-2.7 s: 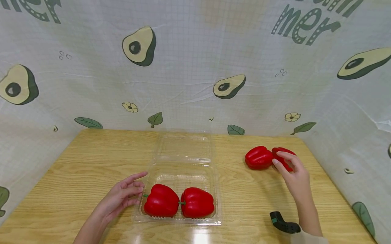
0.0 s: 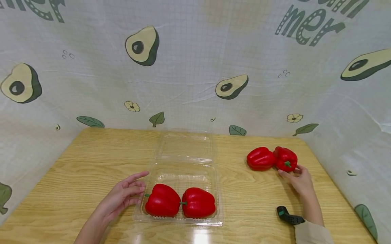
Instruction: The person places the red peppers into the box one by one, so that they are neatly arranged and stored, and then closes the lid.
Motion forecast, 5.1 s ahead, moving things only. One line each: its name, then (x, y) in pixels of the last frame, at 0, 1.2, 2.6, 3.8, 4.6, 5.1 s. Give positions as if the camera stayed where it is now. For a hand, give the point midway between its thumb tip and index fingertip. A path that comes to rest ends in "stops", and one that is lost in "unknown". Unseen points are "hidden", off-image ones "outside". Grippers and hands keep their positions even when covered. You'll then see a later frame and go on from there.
red bell pepper: (285, 159) (285, 159) (292, 155) (268, 145) (233, 159) (224, 164)
right hand: (294, 170) (291, 166) (299, 158) (274, 150) (238, 165) (229, 167)

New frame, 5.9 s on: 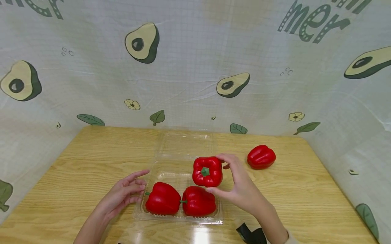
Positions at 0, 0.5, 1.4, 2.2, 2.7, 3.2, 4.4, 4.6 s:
red bell pepper: (208, 171) (198, 174) (182, 171) (172, 167) (169, 168) (168, 170) stops
right hand: (212, 176) (200, 178) (182, 173) (170, 167) (166, 168) (164, 171) stops

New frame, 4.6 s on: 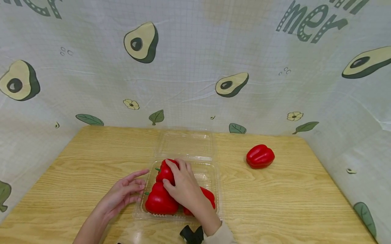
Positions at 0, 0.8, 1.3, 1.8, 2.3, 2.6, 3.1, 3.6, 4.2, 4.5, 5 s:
right hand: (164, 172) (164, 174) (163, 174) (162, 175) (160, 176) (161, 176) (167, 173) (181, 167) (215, 154) (233, 149) (257, 147)

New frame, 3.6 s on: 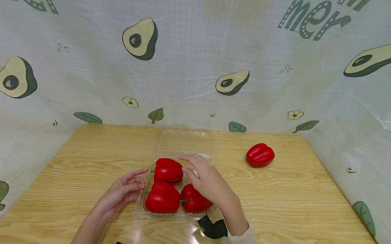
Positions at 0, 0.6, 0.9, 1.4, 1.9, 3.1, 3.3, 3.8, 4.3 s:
right hand: (180, 166) (215, 153) (234, 148) (257, 146) (272, 148) (275, 157) stops

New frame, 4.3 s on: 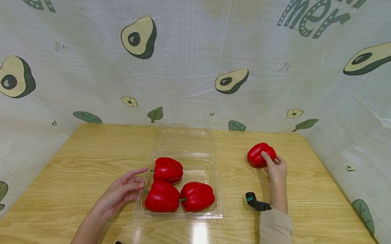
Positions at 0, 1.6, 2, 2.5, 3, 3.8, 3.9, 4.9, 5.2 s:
red bell pepper: (261, 155) (257, 145) (253, 146) (244, 147) (231, 150) (218, 157) (218, 157) (214, 158) (212, 160)
right hand: (275, 155) (266, 145) (262, 147) (252, 148) (237, 150) (223, 155) (223, 155) (219, 154) (216, 156)

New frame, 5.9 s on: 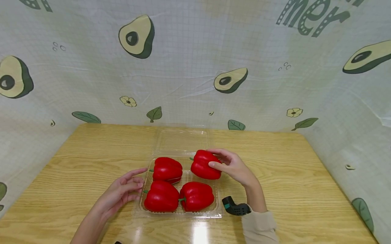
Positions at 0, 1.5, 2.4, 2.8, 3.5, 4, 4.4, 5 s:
red bell pepper: (206, 165) (200, 169) stops
right hand: (210, 159) (206, 168) (200, 170) (201, 171) (197, 172) (197, 172) (200, 171) (215, 158)

